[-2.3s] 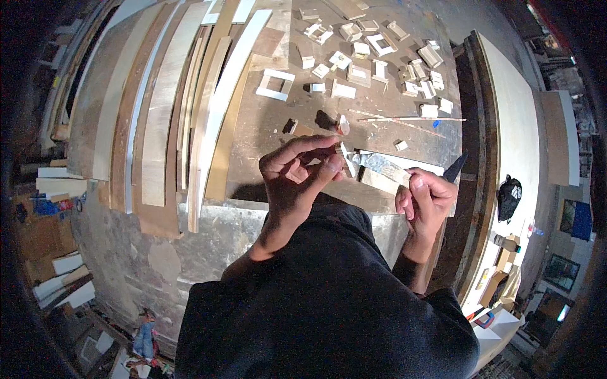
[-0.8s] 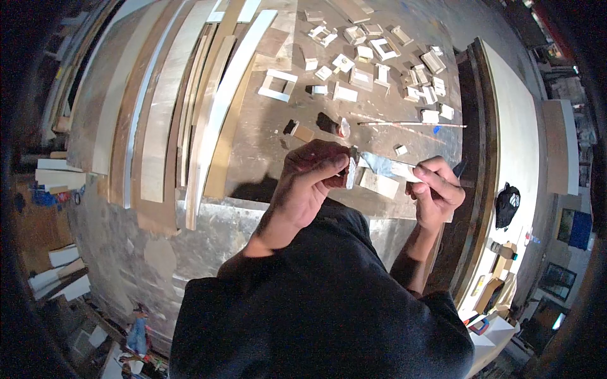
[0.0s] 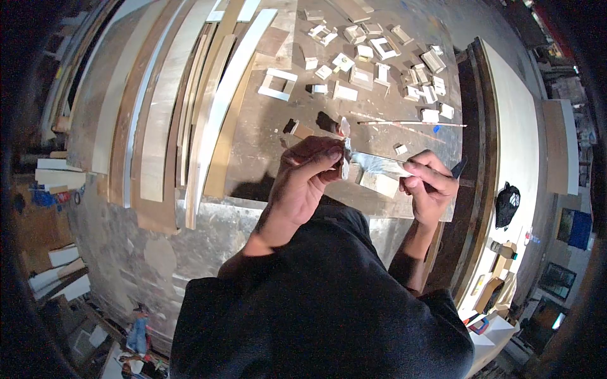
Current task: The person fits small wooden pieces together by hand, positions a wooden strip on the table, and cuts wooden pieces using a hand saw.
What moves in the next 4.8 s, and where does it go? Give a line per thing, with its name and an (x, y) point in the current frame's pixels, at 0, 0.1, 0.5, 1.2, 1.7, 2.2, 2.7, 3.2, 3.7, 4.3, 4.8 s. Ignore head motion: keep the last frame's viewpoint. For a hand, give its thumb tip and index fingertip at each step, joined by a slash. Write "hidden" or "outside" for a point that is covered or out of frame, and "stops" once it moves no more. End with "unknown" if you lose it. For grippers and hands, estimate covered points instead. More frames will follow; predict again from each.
small wooden end panel: (346, 159) (346, 155) (349, 154) (266, 148) (289, 146) (311, 137) hidden hidden hidden hidden hidden
glue spreader blade: (377, 164) (370, 178) (372, 185) (361, 131) (351, 129) hidden hidden hidden hidden hidden hidden
left hand: (327, 155)/(331, 141) (328, 154)/(332, 140) (332, 150)/(335, 140) (258, 148)/(255, 145) (286, 144)/(279, 141) (312, 138)/(306, 132) (311, 138)/(304, 127) (310, 137)/(303, 127) (278, 139)/(268, 137) (271, 149)/(262, 144) (271, 150)/(261, 145)
right hand: (402, 182)/(406, 167) (394, 191)/(398, 175) (396, 189)/(395, 176) (373, 135)/(372, 134) (350, 129)/(353, 126) (319, 153)/(321, 132) (316, 150)/(314, 132) (316, 152)/(313, 134) (311, 142)/(316, 130) stops

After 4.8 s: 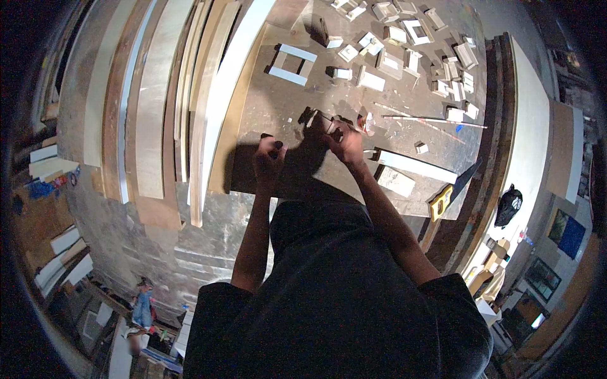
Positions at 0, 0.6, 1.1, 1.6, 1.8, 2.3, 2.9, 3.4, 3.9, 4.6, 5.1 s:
small wooden end panel: hidden hidden hidden hidden hidden hidden hidden hidden (340, 171) (352, 252) (361, 270)
small brown wooden assembly: (322, 123) (320, 123) (321, 124) (322, 123) (322, 123) (319, 124) (315, 131) (308, 164) (311, 177) (321, 250) (343, 268)
left hand: (285, 146)/(273, 140) (283, 147)/(273, 142) (283, 146)/(274, 142) (284, 146)/(274, 143) (283, 146)/(273, 142) (289, 150)/(274, 140) (296, 159)/(288, 141) (313, 172)/(282, 128) (303, 188)/(270, 145) (292, 243)/(286, 170) (306, 263)/(317, 177)
right hand: (326, 137)/(336, 121) (323, 138)/(335, 122) (326, 138)/(335, 123) (327, 135)/(335, 120) (325, 139)/(338, 116) (317, 137)/(325, 114) (310, 144)/(313, 133) (319, 180)/(321, 154) (318, 207)/(327, 138) (346, 281)/(356, 255) (376, 280)/(379, 260)

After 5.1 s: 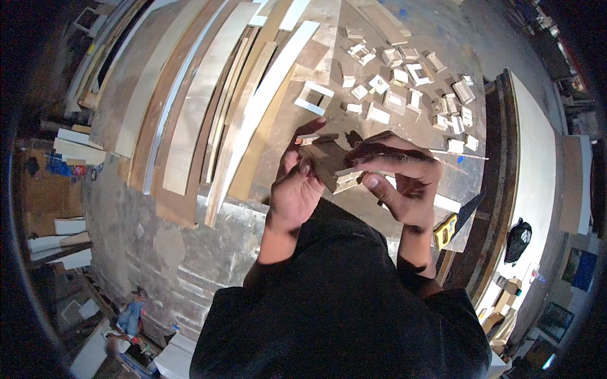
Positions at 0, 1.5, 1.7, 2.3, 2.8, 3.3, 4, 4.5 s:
small wooden end panel: (347, 181) (315, 175) (297, 169) (289, 165) (307, 163) (306, 159) (357, 198) (376, 207)
small brown wooden assembly: (330, 163) (294, 168) (277, 163) (271, 161) (290, 157) (289, 152) (344, 179) (366, 187)
tiny wood chip: hidden hidden hidden hidden hidden hidden (372, 155) (366, 167)
left hand: (304, 162)/(318, 119) (279, 178)/(274, 146) (263, 172)/(261, 142) (248, 168)/(253, 147) (279, 159)/(267, 141) (268, 148)/(274, 133) (335, 178)/(337, 150) (348, 178)/(354, 146)
right hand: (359, 184)/(358, 164) (379, 185)/(381, 177) (378, 181)/(379, 174) (317, 159)/(317, 154) (308, 146)/(313, 143) (320, 143)/(320, 139) (378, 158)/(393, 149) (374, 169)/(395, 163)

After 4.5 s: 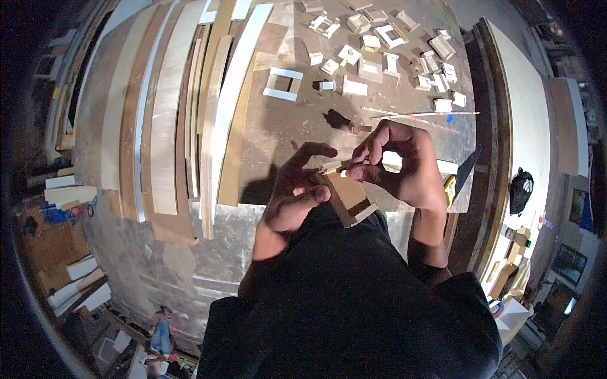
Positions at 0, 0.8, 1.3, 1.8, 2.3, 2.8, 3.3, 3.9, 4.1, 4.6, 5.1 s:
small wooden end panel: (362, 215) (361, 221) (358, 229) (365, 234) (373, 231) (375, 230) (380, 232) (383, 211) (388, 191) (396, 173) (427, 141)
small brown wooden assembly: (348, 194) (346, 199) (343, 206) (350, 212) (357, 212) (362, 211) (366, 213) (363, 193) (363, 179) (370, 163) (411, 129)
tiny wood chip: (343, 173) (340, 176) (337, 182) (343, 188) (350, 190) hidden hidden (354, 176) (346, 167) (358, 156) hidden
left hand: (325, 191)/(327, 146) (329, 198)/(333, 151) (325, 206)/(327, 162) (330, 212)/(332, 165) (339, 214)/(341, 167) (345, 213)/(344, 167) (349, 213)/(350, 167) (350, 201)/(338, 156) (352, 196)/(330, 149) (363, 185)/(319, 125) (363, 170)/(342, 129)
right hand: (354, 172)/(377, 164) (350, 175)/(367, 164) (347, 180)/(361, 168) (350, 185)/(365, 175) (356, 189)/(375, 180) (360, 189)/(377, 181) (368, 189)/(385, 183) (387, 181)/(403, 169) (385, 210)/(393, 159) (373, 191)/(386, 147) (409, 149)/(425, 121)

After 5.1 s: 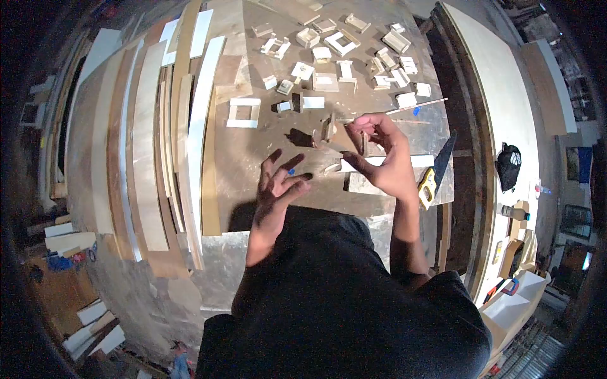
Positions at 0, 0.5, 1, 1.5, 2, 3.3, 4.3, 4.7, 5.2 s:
small brown wooden assembly: (343, 135) (377, 100) (374, 99) (365, 104) (364, 97) stops
long plain wooden strip: (183, 169) (183, 169) (183, 169) (183, 169) (183, 160) (305, 212) (297, 219) (315, 222) (315, 207)
long white-faced strip: (199, 123) (199, 123) (199, 123) (199, 123) (199, 123) (199, 123) (197, 142) stops
left hand: (305, 185)/(283, 150) (250, 179)/(238, 171) (234, 177)/(234, 176) (241, 187)/(233, 183) (186, 178)/(177, 180) (171, 197)/(158, 196) (147, 189)/(149, 191) (146, 189)/(150, 191) (154, 191)/(152, 193)
right hand: (346, 156)/(357, 124) (376, 111)/(386, 99) (366, 99)/(380, 98) (358, 98)/(369, 99) (364, 98)/(380, 97) (350, 187)/(347, 186) (356, 193)/(349, 194) (383, 201)/(377, 202) (386, 194)/(374, 196)

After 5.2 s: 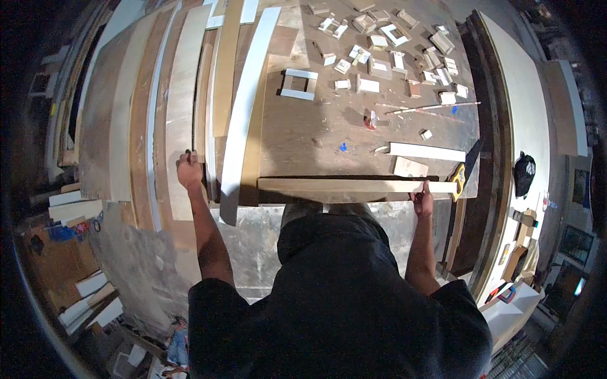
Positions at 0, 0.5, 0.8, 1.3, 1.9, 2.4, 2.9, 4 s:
long plain wooden strip: (358, 186) (361, 186) (361, 192) (382, 188) (399, 186) (390, 186) (395, 180) (391, 185)
rectangular wooden block: (411, 169) (411, 169) (411, 169) (411, 169) (411, 168) (417, 137) stops
short white-faced strip: (428, 153) (428, 153) (428, 153) (428, 153) (428, 153) (437, 128) (426, 121) (435, 134)
left hand: (193, 154)/(189, 156) outside outside outside (389, 193)/(383, 170) (370, 189)/(373, 179) (373, 183)/(380, 174) (379, 189)/(377, 176)
right hand: (429, 180)/(417, 181) (421, 183)/(416, 188) (419, 192)/(415, 193) (422, 190)/(414, 197) (420, 176)/(429, 161) (427, 148)/(434, 134) (457, 147)/(459, 135) (457, 174)/(455, 167)

